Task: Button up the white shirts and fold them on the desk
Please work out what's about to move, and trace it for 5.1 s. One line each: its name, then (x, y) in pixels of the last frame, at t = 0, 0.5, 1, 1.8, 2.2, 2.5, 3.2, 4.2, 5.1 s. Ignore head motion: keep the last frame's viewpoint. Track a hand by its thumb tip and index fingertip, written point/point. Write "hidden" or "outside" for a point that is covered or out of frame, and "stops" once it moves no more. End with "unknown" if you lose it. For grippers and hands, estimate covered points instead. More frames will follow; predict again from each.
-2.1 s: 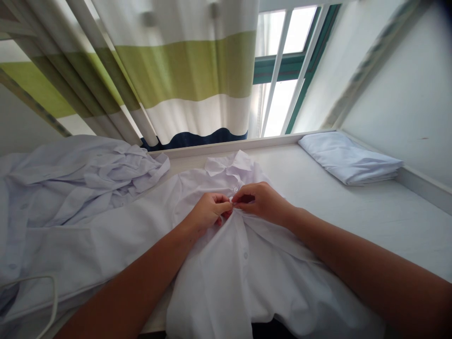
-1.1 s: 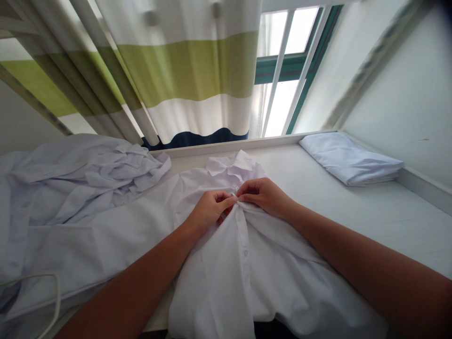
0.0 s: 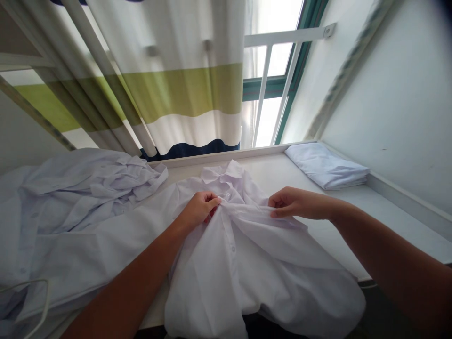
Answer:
white button-up shirt: (234, 243) (244, 257) (249, 264) (232, 238) stops
left hand: (223, 199)/(219, 207) (220, 211)/(208, 222) (235, 252)/(227, 260) (225, 201)/(222, 207) (230, 207)/(225, 214) (217, 201)/(213, 209) (230, 206)/(231, 214) (231, 207)/(227, 217) (230, 205)/(226, 216)
right hand: (270, 216)/(281, 221) (262, 211)/(266, 219) (265, 218)/(267, 217) (233, 198)/(239, 206) (235, 201)/(235, 207) (236, 199)/(235, 204) (234, 204)/(230, 208) (234, 206)/(229, 207) (233, 207)/(229, 205)

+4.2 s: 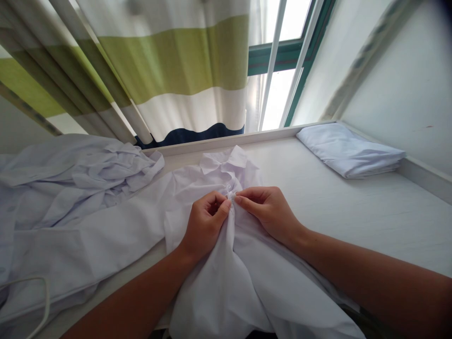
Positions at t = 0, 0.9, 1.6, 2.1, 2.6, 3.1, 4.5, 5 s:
left hand: (232, 200)/(227, 212) (230, 197)/(226, 211) (233, 200)/(232, 212) (232, 198)/(229, 216) (233, 202)/(235, 215) (232, 203)/(235, 214) (233, 199)/(235, 204) (230, 197)/(230, 209)

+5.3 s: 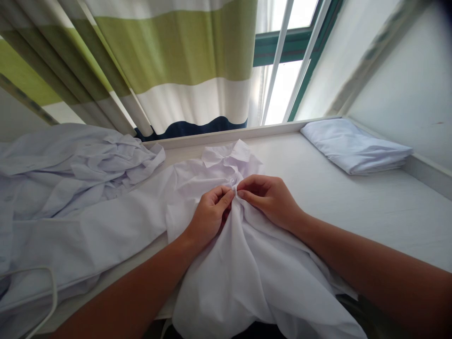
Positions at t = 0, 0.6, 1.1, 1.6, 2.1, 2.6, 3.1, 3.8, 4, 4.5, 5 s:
left hand: (236, 191)/(233, 203) (237, 193)/(230, 207) (235, 192)/(233, 213) (238, 195)/(237, 211) (238, 199)/(239, 214) (238, 201)/(239, 214) (234, 205)/(230, 217) (238, 200)/(235, 210) (237, 197)/(236, 208) (240, 196)/(237, 208) (238, 196)/(234, 205)
right hand: (239, 193)/(237, 193) (239, 196)/(235, 197) (239, 199)/(234, 202) (241, 199)/(234, 201) (241, 201)/(237, 204) (238, 202)/(237, 206) (238, 206)/(240, 213) (240, 203)/(237, 207) (241, 202)/(236, 204) (241, 201)/(234, 201) (240, 200)/(234, 199)

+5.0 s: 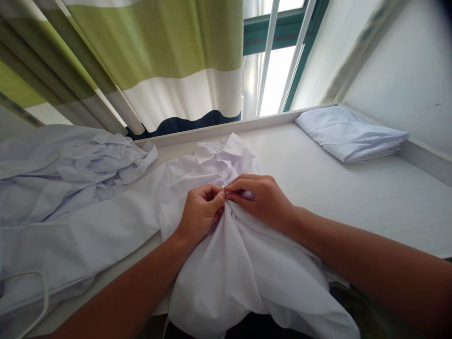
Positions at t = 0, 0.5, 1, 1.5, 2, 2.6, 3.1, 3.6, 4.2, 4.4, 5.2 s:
left hand: (228, 192)/(225, 201) (228, 192)/(222, 202) (228, 191)/(226, 199) (227, 191)/(225, 200) (227, 189)/(222, 199) (226, 193)/(222, 200) (227, 189)/(227, 197) (226, 188)/(227, 195) (229, 195)/(223, 199) (229, 195)/(224, 199) (201, 169)/(197, 169)
right hand: (231, 195)/(224, 195) (227, 194)/(224, 191) (229, 193)/(228, 190) (227, 195)/(227, 192) (227, 192)/(229, 190) (224, 197)/(228, 192) (227, 191)/(229, 190) (228, 189)/(231, 190) (226, 195)/(227, 194) (225, 197)/(228, 194) (246, 152)/(249, 147)

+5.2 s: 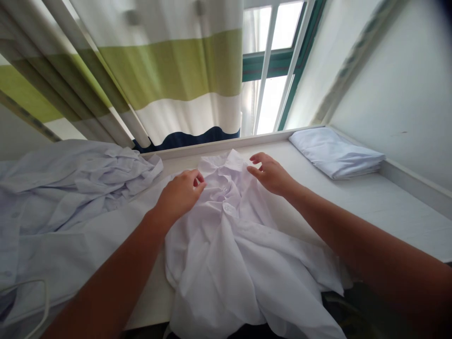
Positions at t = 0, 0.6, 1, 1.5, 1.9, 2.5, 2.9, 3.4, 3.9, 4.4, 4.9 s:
white button-up shirt: (227, 240) (223, 215) (223, 220) (229, 242) (232, 241) (233, 238) stops
left hand: (206, 184)/(203, 183) (187, 150)/(181, 147) (215, 190)/(208, 194) (200, 238)/(206, 241) (217, 233)/(205, 240) (233, 206)/(237, 204) (235, 210)/(234, 214) (233, 211)/(229, 224) stops
right hand: (246, 169)/(249, 164) (241, 146)/(241, 142) (241, 165)/(243, 163) (245, 200)/(249, 204) (249, 207)/(249, 211) (232, 202)/(235, 207) (237, 214)/(236, 213) (236, 212)/(240, 213) (238, 212)/(239, 214) (240, 209)/(240, 213) (238, 209)/(237, 215)

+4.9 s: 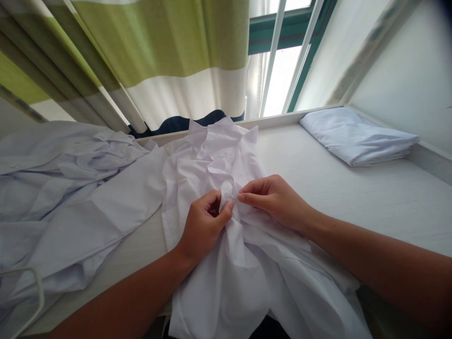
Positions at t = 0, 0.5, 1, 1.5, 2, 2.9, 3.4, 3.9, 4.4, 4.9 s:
left hand: (233, 202)/(224, 214) (231, 199)/(225, 211) (236, 202)/(232, 211) (237, 203)/(229, 221) (235, 201)/(238, 214) (237, 204)/(239, 212) (236, 206)/(239, 212) (235, 202)/(244, 200) (234, 204)/(243, 205) (238, 206)/(238, 214)
right hand: (238, 197)/(238, 203) (239, 201)/(232, 200) (240, 203)/(236, 204) (241, 202)/(239, 207) (238, 204)/(237, 208) (237, 207)/(231, 205) (236, 207)/(228, 208) (234, 209)/(227, 203) (236, 203)/(232, 203) (235, 202)/(237, 199)

